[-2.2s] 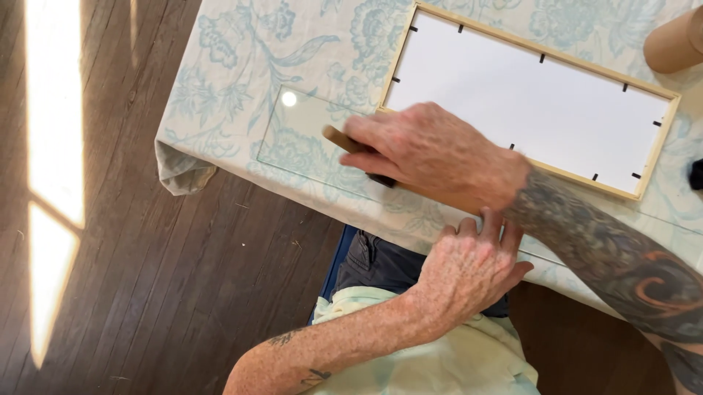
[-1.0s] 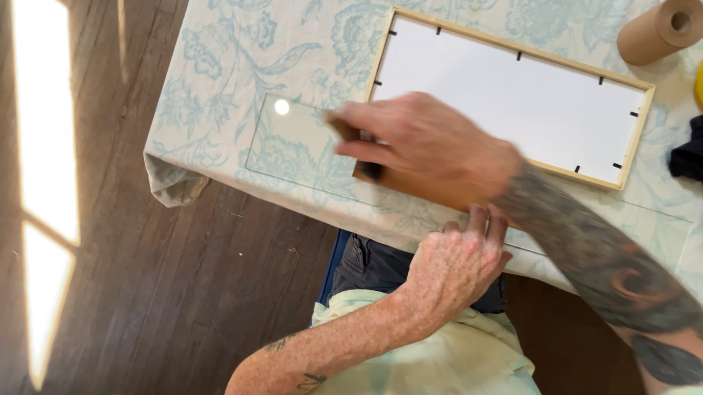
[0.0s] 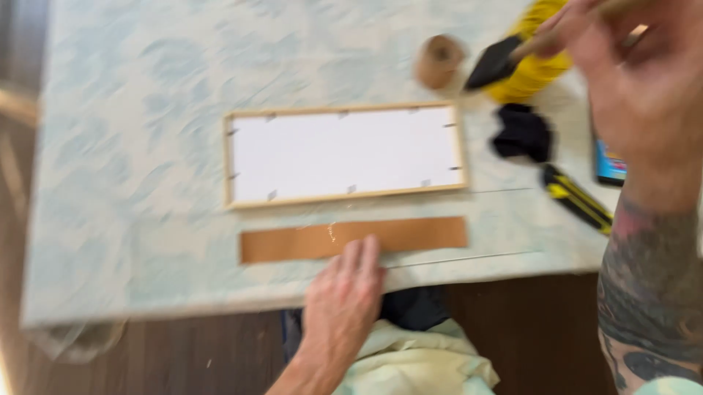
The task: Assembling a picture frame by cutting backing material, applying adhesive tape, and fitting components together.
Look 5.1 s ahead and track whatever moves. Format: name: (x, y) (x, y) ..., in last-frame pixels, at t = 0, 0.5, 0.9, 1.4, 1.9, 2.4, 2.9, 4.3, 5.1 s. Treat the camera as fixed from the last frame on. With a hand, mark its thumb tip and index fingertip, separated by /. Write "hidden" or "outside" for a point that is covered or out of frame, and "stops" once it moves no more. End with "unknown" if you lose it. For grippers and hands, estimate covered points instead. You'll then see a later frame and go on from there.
brown paper tape strip: (353, 238) (370, 231) (375, 228) (375, 231) (381, 226) (378, 215) (340, 188) (346, 190) (349, 187)
left hand: (380, 266)/(370, 235) (380, 243)/(372, 215) (386, 234)/(372, 208) (377, 235)/(369, 208) (297, 252)/(274, 217) (251, 251)/(248, 210) (226, 198)/(228, 162) (235, 197)/(237, 165) (232, 196)/(234, 165)

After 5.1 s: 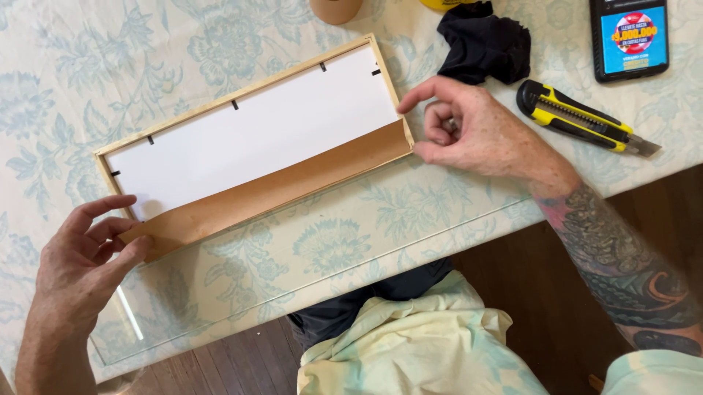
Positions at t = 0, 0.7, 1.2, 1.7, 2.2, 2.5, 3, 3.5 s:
right hand: (416, 152)/(401, 115) (398, 150)/(398, 135) (401, 150)/(401, 147) (402, 150)/(402, 146) (402, 152)/(400, 144) (402, 155)/(398, 146) (427, 134)/(418, 105) (403, 154)/(410, 116)

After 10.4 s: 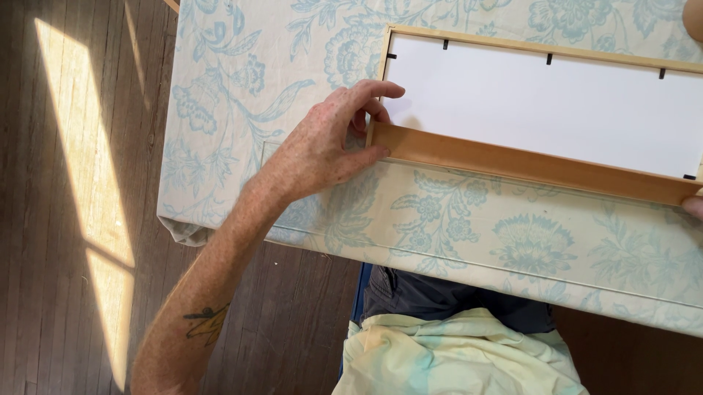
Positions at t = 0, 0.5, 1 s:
left hand: (376, 151)/(398, 100) (365, 159)/(366, 129) (397, 186)/(383, 151)

